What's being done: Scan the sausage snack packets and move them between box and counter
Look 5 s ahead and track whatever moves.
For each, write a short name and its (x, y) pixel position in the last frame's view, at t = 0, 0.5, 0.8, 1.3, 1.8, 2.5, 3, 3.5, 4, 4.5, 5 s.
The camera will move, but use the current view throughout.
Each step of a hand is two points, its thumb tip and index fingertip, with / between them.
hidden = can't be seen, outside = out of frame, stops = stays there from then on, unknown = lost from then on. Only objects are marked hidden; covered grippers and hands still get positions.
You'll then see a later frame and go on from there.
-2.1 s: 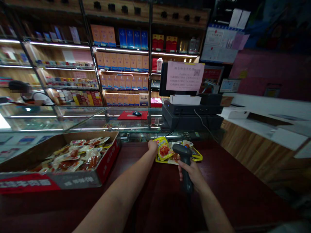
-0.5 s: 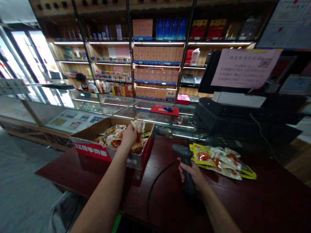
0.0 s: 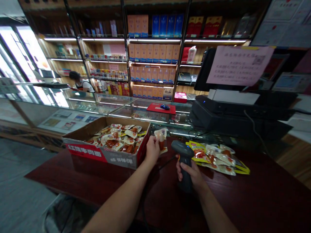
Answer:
black handheld barcode scanner: (185, 162) (187, 162) (187, 162) (189, 162) (232, 170) (252, 179) (202, 164) (185, 162) (188, 162) stops
clear sausage snack packet: (161, 140) (160, 141) (161, 141) (163, 141) (196, 143) (207, 150) stops
clear sausage snack packet: hidden hidden hidden hidden hidden hidden hidden hidden (136, 118) (161, 140) (162, 141)
left hand: (158, 139)/(157, 142) (156, 141)/(157, 144) (156, 142)/(156, 145) (159, 140)/(160, 143) (193, 138)/(193, 141) (199, 143)/(202, 143) (166, 134)/(167, 134) unknown
right hand: (180, 162)/(176, 157) (181, 162)/(178, 157) (181, 163)/(180, 159) (183, 158)/(182, 155) (223, 162)/(219, 162) (240, 170)/(236, 169) (195, 161)/(193, 158) (177, 159)/(177, 156) (181, 161)/(179, 153) (181, 161)/(181, 156) (181, 160)/(182, 158)

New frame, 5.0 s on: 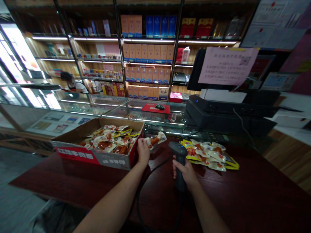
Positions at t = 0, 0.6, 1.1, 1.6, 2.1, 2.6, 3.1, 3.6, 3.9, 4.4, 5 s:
black handheld barcode scanner: (180, 162) (180, 161) (209, 164) (248, 179) (225, 171) (177, 156) (178, 157) (177, 159) stops
clear sausage snack packet: (155, 140) (155, 141) (180, 140) (190, 143) (200, 145) stops
clear sausage snack packet: hidden hidden hidden hidden hidden hidden hidden (117, 127) (140, 130) (152, 139) (157, 145)
left hand: (145, 140)/(145, 141) (145, 140)/(146, 141) (173, 138)/(171, 140) unknown
right hand: (173, 159)/(174, 157) (173, 158)/(174, 156) (200, 158)/(200, 158) (237, 171)/(233, 169) (215, 165)/(213, 163) (170, 154)/(171, 150) (171, 156)/(171, 152) (170, 157)/(170, 153) (171, 158)/(171, 151) (171, 159)/(171, 153) (171, 159)/(169, 154)

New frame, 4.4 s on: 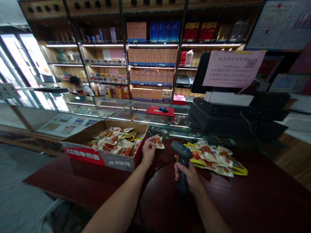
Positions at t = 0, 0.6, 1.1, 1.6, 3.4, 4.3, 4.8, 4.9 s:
black handheld barcode scanner: (183, 162) (182, 163) (182, 163) (184, 162) (252, 178) (201, 164) (185, 162) (185, 161)
clear sausage snack packet: (157, 142) (161, 148) (158, 142) (159, 141) (210, 151) (208, 149) stops
left hand: (155, 145)/(155, 147) (157, 148)/(154, 146) (151, 143)/(152, 144) (151, 141)/(152, 142) (211, 142)/(209, 145) (167, 132)/(165, 133) (128, 143)/(128, 143) (126, 147)/(127, 146)
right hand: (176, 162)/(175, 156) (176, 163)/(174, 157) (175, 162)/(175, 157) (177, 161)/(178, 157) (239, 170)/(237, 171) (193, 160)/(193, 158) (177, 159)/(179, 155) (177, 159)/(179, 157)

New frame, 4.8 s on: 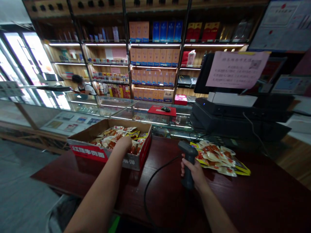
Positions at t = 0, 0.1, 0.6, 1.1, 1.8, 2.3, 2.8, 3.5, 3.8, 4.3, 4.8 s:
black handheld barcode scanner: (190, 161) (189, 160) (189, 161) (189, 163) (189, 163) (190, 163) (229, 168) (235, 171) (224, 169) (192, 159) (191, 161)
clear sausage snack packet: hidden hidden (139, 126) (164, 144) (163, 144) (161, 145) (194, 147) (208, 151) stops
left hand: (132, 142)/(132, 142) (130, 146)/(130, 145) (135, 126)/(135, 126) (160, 142)/(161, 143) (157, 142)/(158, 144) (158, 142)/(158, 142) (191, 142)/(189, 141) (204, 149)/(206, 150) (194, 145)/(197, 145) (142, 129)/(140, 130) unknown
right hand: (182, 158)/(183, 154) (181, 158)/(182, 156) (183, 160)/(182, 154) (182, 163)/(181, 157) (182, 163)/(181, 160) (184, 161)/(183, 157) (220, 162)/(219, 163) (226, 165)/(223, 165) (215, 164)/(213, 162) (185, 156)/(185, 153) (184, 158)/(185, 155)

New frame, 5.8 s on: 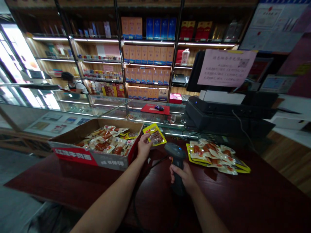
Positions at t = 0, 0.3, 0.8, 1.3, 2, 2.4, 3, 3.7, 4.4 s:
black handheld barcode scanner: (177, 164) (175, 165) (175, 167) (182, 164) (224, 169) (214, 167) (174, 159) (176, 161) (178, 160)
yellow snack packet with clear window: (155, 135) (153, 136) (153, 135) (160, 137) (202, 143) (201, 146) stops
clear sausage snack packet: hidden hidden hidden hidden hidden hidden hidden (119, 128) (153, 140)
left hand: (152, 141)/(152, 136) (151, 141)/(150, 136) (151, 141)/(150, 137) (158, 142)/(156, 137) (201, 148)/(201, 145) (191, 145)/(193, 143) (124, 143)/(122, 140) (122, 134)/(118, 135) (153, 145)/(152, 143)
right hand: (171, 164)/(170, 159) (169, 165)/(169, 161) (168, 166)/(169, 163) (175, 161)/(175, 157) (214, 163)/(212, 161) (205, 162)/(203, 160) (167, 157)/(168, 154) (169, 159)/(170, 156) (171, 159)/(172, 155)

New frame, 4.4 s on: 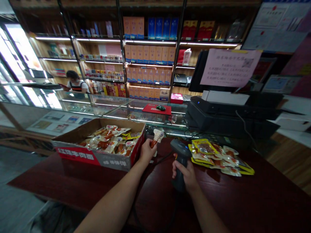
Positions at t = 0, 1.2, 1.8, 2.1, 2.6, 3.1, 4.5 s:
black handheld barcode scanner: (181, 161) (196, 161) (217, 166) (206, 163) (181, 159) (179, 162) (182, 161)
clear sausage snack packet: (155, 140) (171, 146) (193, 154) stops
clear sausage snack packet: hidden hidden hidden hidden hidden (130, 146) (150, 151)
left hand: (156, 145)/(155, 143) (171, 147)/(168, 148) (191, 149)/(188, 152) (180, 143)/(179, 146) (131, 140)/(135, 137) (134, 145)/(132, 143) (150, 141)/(152, 142)
right hand: (175, 160)/(175, 155) (188, 157)/(188, 153) (208, 160)/(206, 158) (197, 159)/(197, 159) (174, 156)/(175, 153) (172, 160)/(172, 156) (175, 162)/(174, 154)

